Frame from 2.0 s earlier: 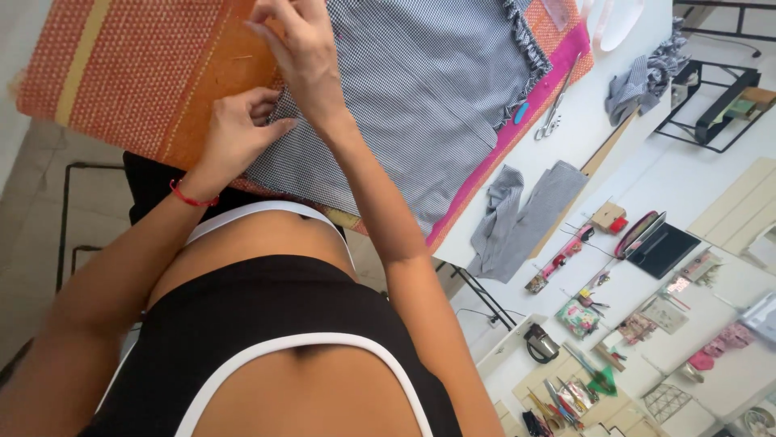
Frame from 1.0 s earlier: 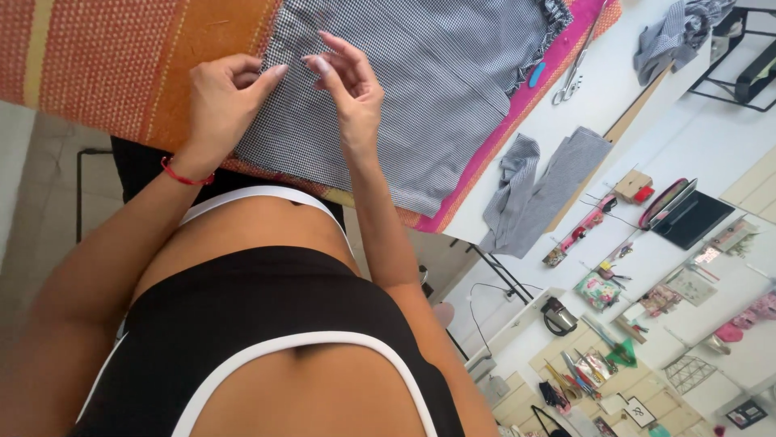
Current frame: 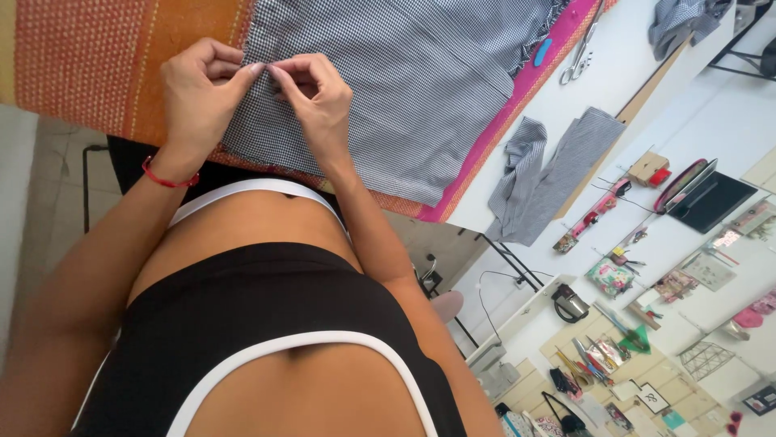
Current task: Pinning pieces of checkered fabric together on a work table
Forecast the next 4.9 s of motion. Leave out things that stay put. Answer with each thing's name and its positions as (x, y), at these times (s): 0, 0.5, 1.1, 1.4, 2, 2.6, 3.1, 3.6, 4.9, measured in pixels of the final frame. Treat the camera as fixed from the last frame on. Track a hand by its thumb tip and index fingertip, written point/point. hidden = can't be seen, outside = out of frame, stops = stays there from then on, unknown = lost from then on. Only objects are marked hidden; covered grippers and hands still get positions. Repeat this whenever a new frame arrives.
black-and-white checkered fabric garment: (378, 87) (380, 88) (380, 83) (382, 85) (384, 84) (388, 81) stops
left hand: (261, 65)/(244, 59) (255, 64)/(245, 67) (254, 63)/(244, 65) (254, 63)/(245, 65) (256, 64)/(246, 60) (255, 62)/(257, 58) stops

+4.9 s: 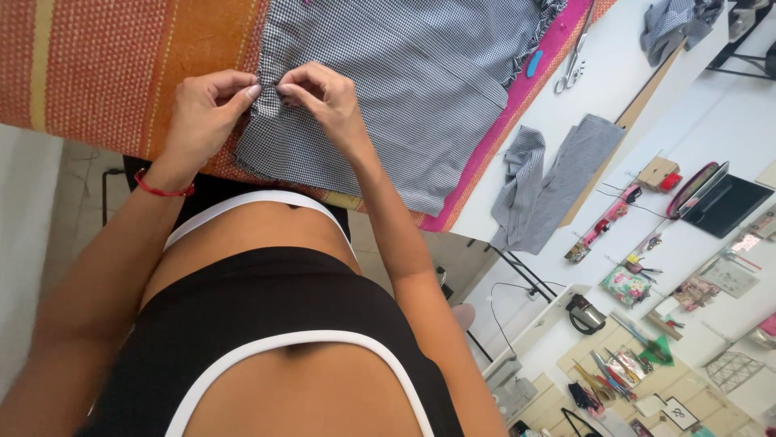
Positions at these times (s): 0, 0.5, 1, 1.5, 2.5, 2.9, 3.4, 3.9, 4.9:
black-and-white checkered fabric garment: (383, 95) (388, 92) (389, 98) (389, 97) (386, 77) (384, 90) (380, 121) (383, 136) (377, 106)
thin metal sewing pin: hidden hidden hidden hidden hidden (236, 38) (309, 120) (292, 120) (262, 121)
left hand: (258, 91)/(263, 81) (257, 87)/(262, 81) (258, 90)/(264, 84) (257, 88)/(261, 82) (268, 118)/(251, 122) (260, 114)/(261, 92) (241, 116)/(237, 112) (272, 111)/(248, 112) (264, 118)/(248, 102)
right hand: (280, 89)/(279, 91) (282, 92)/(284, 88) (284, 93)/(283, 91) (280, 91)/(283, 92) outside (249, 50)/(256, 34) (329, 135)/(337, 129) (363, 166)/(365, 165) (268, 118)/(272, 121)

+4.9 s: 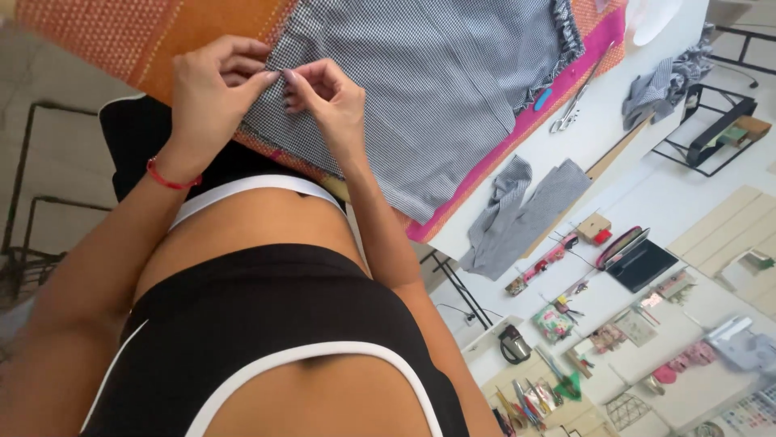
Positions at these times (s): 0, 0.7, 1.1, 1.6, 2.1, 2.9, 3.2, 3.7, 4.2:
black-and-white checkered fabric garment: (406, 91) (407, 106) (413, 109) (415, 110) (416, 108) (412, 106) (412, 109) (401, 112) (398, 131)
left hand: (280, 70)/(267, 47) (273, 66)/(266, 60) (274, 67)/(268, 65) (276, 63)/(248, 43) (273, 65)/(257, 48) (273, 66)/(254, 50) (271, 65)/(249, 48) (270, 100)/(251, 81) (266, 106)/(249, 79)
right hand: (289, 71)/(290, 75) (287, 78)/(291, 89) (284, 74)/(292, 82) (293, 78)/(294, 79) (294, 78)/(293, 79) (292, 76)/(290, 76) (292, 76)/(290, 75) (270, 142)/(277, 125) (297, 153)/(294, 152)

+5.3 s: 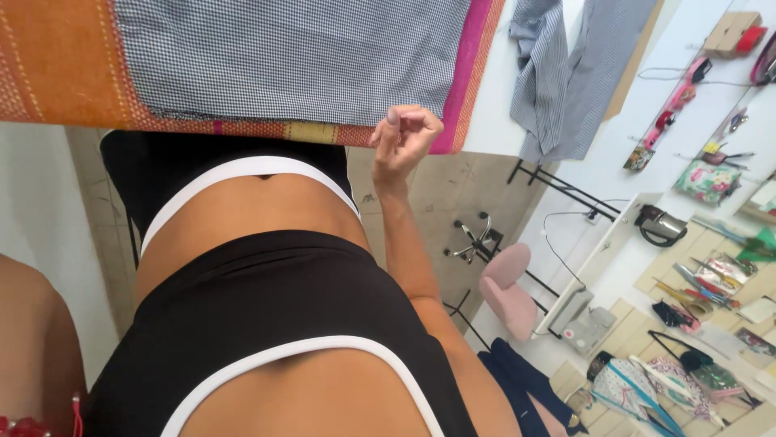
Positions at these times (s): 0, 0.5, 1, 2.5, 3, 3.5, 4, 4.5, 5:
black-and-white checkered fabric garment: (291, 55) (291, 55) (291, 55) outside outside outside outside outside outside
right hand: (393, 115)/(404, 120) (360, 95)/(360, 89) (198, 37)/(196, 31) (169, 4)/(177, 2) outside outside outside outside outside

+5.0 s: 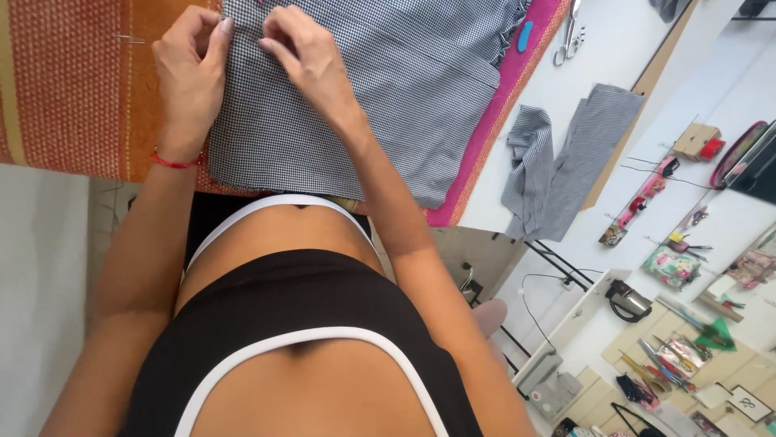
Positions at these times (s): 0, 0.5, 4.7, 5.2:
black-and-white checkered fabric garment: (358, 91) (356, 87) (309, 131) (314, 143)
thin metal sewing pin: (249, 35) (241, 14) hidden hidden
left hand: (230, 20)/(232, 35) outside unknown
right hand: (260, 39)/(267, 44) (244, 13)/(251, 17) (447, 153)/(457, 152) (423, 206)/(444, 191)

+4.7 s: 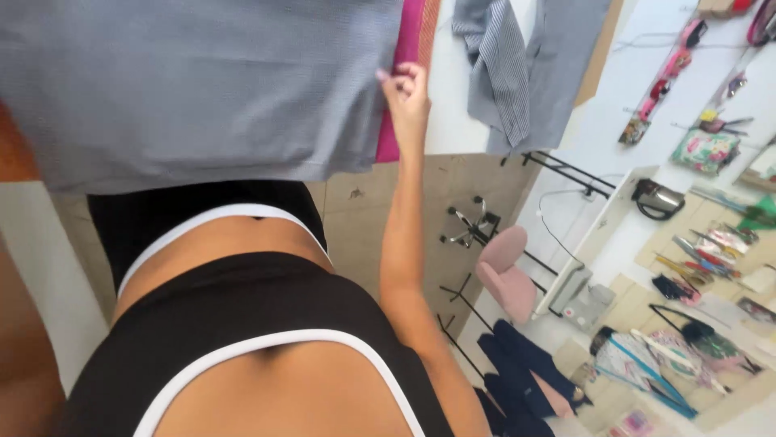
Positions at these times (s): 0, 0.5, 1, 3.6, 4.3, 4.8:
black-and-white checkered fabric garment: (206, 91) (221, 107) (219, 99) (234, 142) (290, 156) (271, 161)
right hand: (381, 77)/(396, 73) (374, 151)/(396, 127) (393, 29)/(411, 20) (380, 179)/(383, 176) (363, 180)/(358, 173) (374, 173)/(373, 172)

